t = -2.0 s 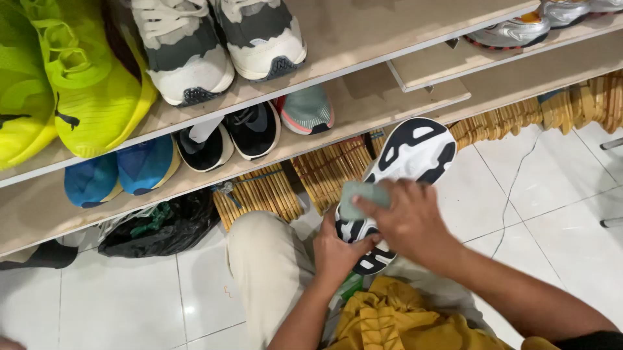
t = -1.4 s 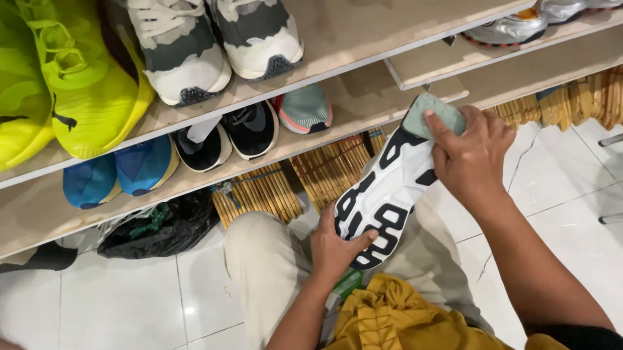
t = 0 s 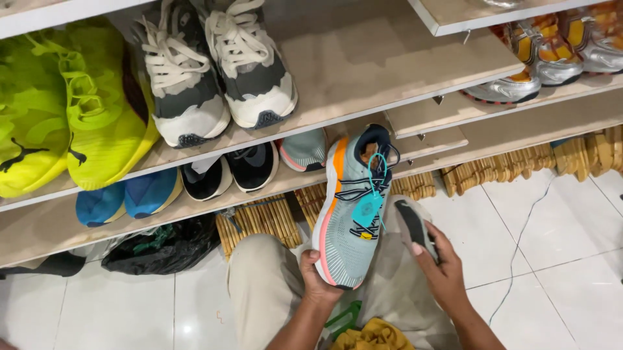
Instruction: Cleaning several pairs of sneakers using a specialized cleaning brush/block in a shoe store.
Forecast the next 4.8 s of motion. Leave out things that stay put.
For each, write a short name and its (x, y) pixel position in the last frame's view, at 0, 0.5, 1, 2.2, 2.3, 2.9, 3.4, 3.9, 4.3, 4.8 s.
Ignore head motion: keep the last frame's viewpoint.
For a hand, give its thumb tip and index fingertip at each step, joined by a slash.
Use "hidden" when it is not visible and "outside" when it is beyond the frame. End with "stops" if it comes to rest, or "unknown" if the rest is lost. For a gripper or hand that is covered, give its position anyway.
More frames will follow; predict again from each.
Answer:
gray-green cleaning block: (415, 227) (397, 198) (381, 211) (357, 149) (357, 148) (371, 162) (458, 192) (399, 205) (384, 200) (348, 230)
light blue sneaker with turquoise tag: (355, 206) (359, 187) (359, 180) (340, 146) (340, 146) (341, 133) stops
light blue sneaker with red tag: (303, 151) (303, 151) (303, 151) (288, 147) (288, 149) (296, 192) (367, 205) (360, 199) (358, 201) (361, 196)
left hand: (315, 252)/(341, 231) (337, 222)/(359, 201) (337, 211)/(356, 187) (309, 160)/(310, 161) (304, 164)/(306, 167) (277, 254)/(280, 238) (304, 250)/(313, 259) (307, 245)/(314, 253) stops
right hand: (418, 249)/(423, 225) (381, 218)/(407, 187) (361, 245)/(398, 196) (350, 164)/(367, 138) (349, 164)/(367, 138) (350, 179)/(385, 154) (435, 212)/(468, 191) (405, 222)/(395, 198) (384, 208)/(374, 195) (359, 243)/(343, 233)

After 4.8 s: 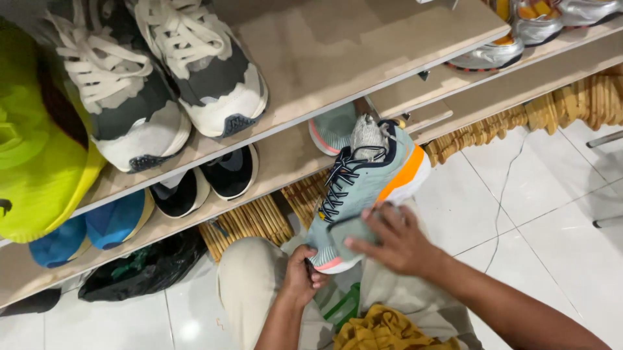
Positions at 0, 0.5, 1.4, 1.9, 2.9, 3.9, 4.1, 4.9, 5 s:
gray-green cleaning block: (352, 233) (397, 170) (417, 151) (401, 151) (351, 198) (300, 214) (311, 225) (373, 149) (381, 149)
light blue sneaker with red tag: (362, 194) (354, 198) (332, 212) (322, 209) (320, 210) (330, 202) stops
left hand: (312, 249)/(318, 258) (312, 250)/(316, 260) (285, 279)/(274, 259) (282, 279)/(258, 262) (284, 270)/(258, 253) (293, 271)/(267, 253) (296, 269)/(266, 252) (306, 244)/(280, 218) (315, 253)/(282, 219)
right hand: (366, 245)/(349, 238) (401, 181)/(392, 166) (412, 176)/(417, 148) (400, 175)/(404, 145) (351, 231)/(341, 207) (323, 235)/(303, 217) (332, 242)/(307, 233) (383, 162)/(374, 148) (389, 166)/(378, 148)

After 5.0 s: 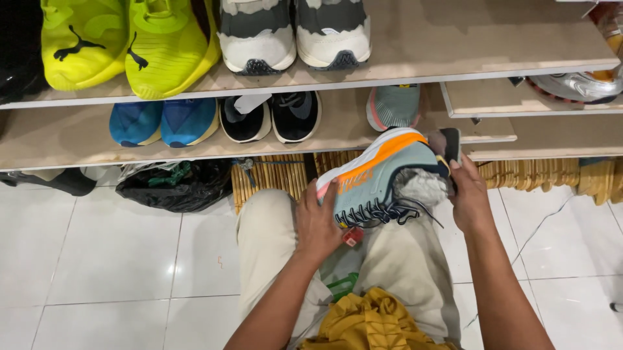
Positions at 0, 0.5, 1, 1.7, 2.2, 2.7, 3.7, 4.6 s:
gray-green cleaning block: (447, 147) (350, 250) (370, 191) (393, 133) (414, 142) (411, 135) (413, 144) (420, 140)
light blue sneaker with red tag: (384, 179) (351, 182) (345, 174) (348, 174) (356, 188) (365, 167) (374, 143) (376, 120)
left hand: (349, 223)/(333, 180) (309, 213)/(338, 208) (305, 209)/(351, 207) (300, 210)/(352, 207) (334, 252)/(329, 214) (348, 214)/(327, 189) (351, 170)/(332, 157) (380, 157)/(339, 127)
right hand: (450, 164)/(443, 146) (364, 253)/(340, 247) (368, 205)/(354, 195) (395, 165)/(394, 130) (402, 166)/(417, 137) (391, 150)/(427, 126) (388, 153)/(424, 134) (397, 146)/(426, 130)

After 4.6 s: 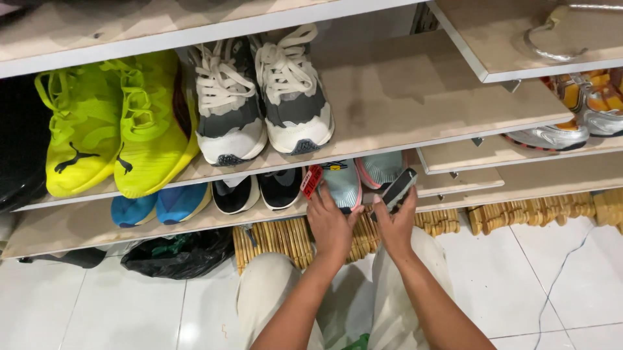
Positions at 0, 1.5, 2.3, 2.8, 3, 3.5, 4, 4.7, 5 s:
gray-green cleaning block: (398, 190) (401, 187) (386, 198) (452, 250) (459, 262) (421, 227) (444, 230) (413, 249) (424, 224)
light blue sneaker with red tag: (341, 184) (328, 179) stops
black sneaker with paper stuffing: (280, 188) (280, 187) (273, 223) (353, 269) (363, 276) (361, 274) (372, 273) (369, 276) (374, 279)
left hand: (363, 208)/(320, 183) (290, 197)/(301, 199) (258, 270)/(261, 269) (298, 307)/(305, 301) (307, 305)/(314, 301) (321, 293)/(318, 279) (339, 300)/(344, 290) (336, 306)/(341, 286) (337, 308)/(341, 285)
right hand: (376, 197)/(403, 179) (378, 198)/(412, 182) (367, 208)/(396, 186) (443, 262)/(456, 239) (435, 269)/(475, 236) (416, 250)/(420, 215) (417, 238)/(450, 211) (404, 260)/(416, 234) (422, 235)/(433, 207)

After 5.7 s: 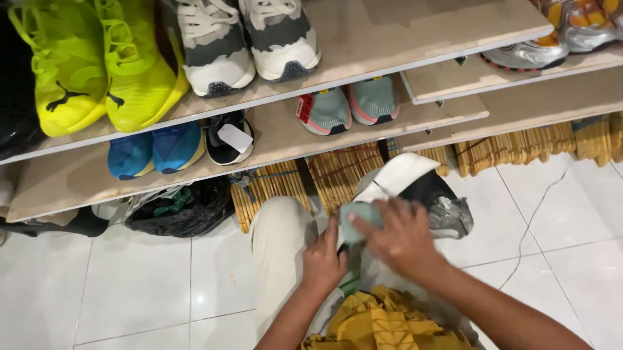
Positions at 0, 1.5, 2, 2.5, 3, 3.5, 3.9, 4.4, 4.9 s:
gray-green cleaning block: (358, 221) (441, 188) (400, 196) (383, 174) (365, 192) (349, 197) (347, 196) (342, 199) (342, 192)
black sneaker with paper stuffing: (404, 194) (374, 212) (340, 190) (323, 190) (285, 189) (277, 182) (266, 155) (270, 135) (269, 135)
left hand: (342, 253)/(335, 216) (338, 242)/(326, 216) (323, 233)/(333, 231) (310, 232)/(320, 229) (293, 229)/(300, 221) (296, 218)/(290, 207) (291, 184)/(290, 177) (287, 146)/(288, 146) (285, 149)/(287, 153)
right hand: (371, 236)/(354, 217) (442, 172)/(432, 164) (405, 192)/(397, 190) (382, 181)/(374, 172) (370, 191)/(364, 183) (353, 194)/(347, 192) (349, 194)/(345, 195) (345, 197)/(341, 196) (346, 191)/(343, 188)

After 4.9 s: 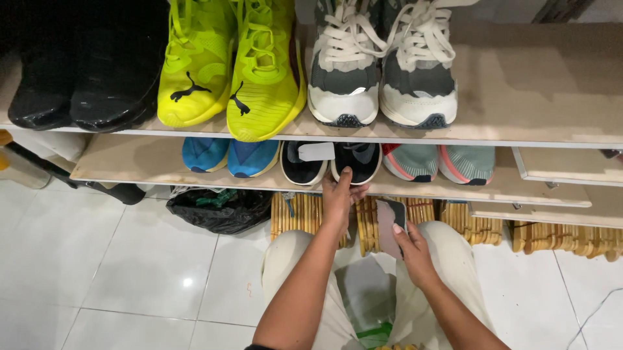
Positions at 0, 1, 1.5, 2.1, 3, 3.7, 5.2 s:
gray-green cleaning block: (391, 227) (388, 234) (373, 291) (450, 246) (466, 239) (471, 242) (499, 233)
black sneaker with white tag: (304, 162) (295, 193) (380, 257) (396, 271) (428, 271) (435, 280) (446, 278)
left hand: (347, 168)/(345, 171) (277, 223)/(285, 216) (312, 289)/(329, 297) (331, 293)/(341, 290) (354, 298)/(352, 268) (368, 300)/(356, 262) (390, 289)/(391, 257)
right hand: (398, 229)/(392, 222) (394, 234)/(386, 230) (377, 292)/(366, 289) (447, 258)/(445, 237) (468, 262)/(459, 234) (471, 265)/(472, 235) (489, 258)/(495, 228)

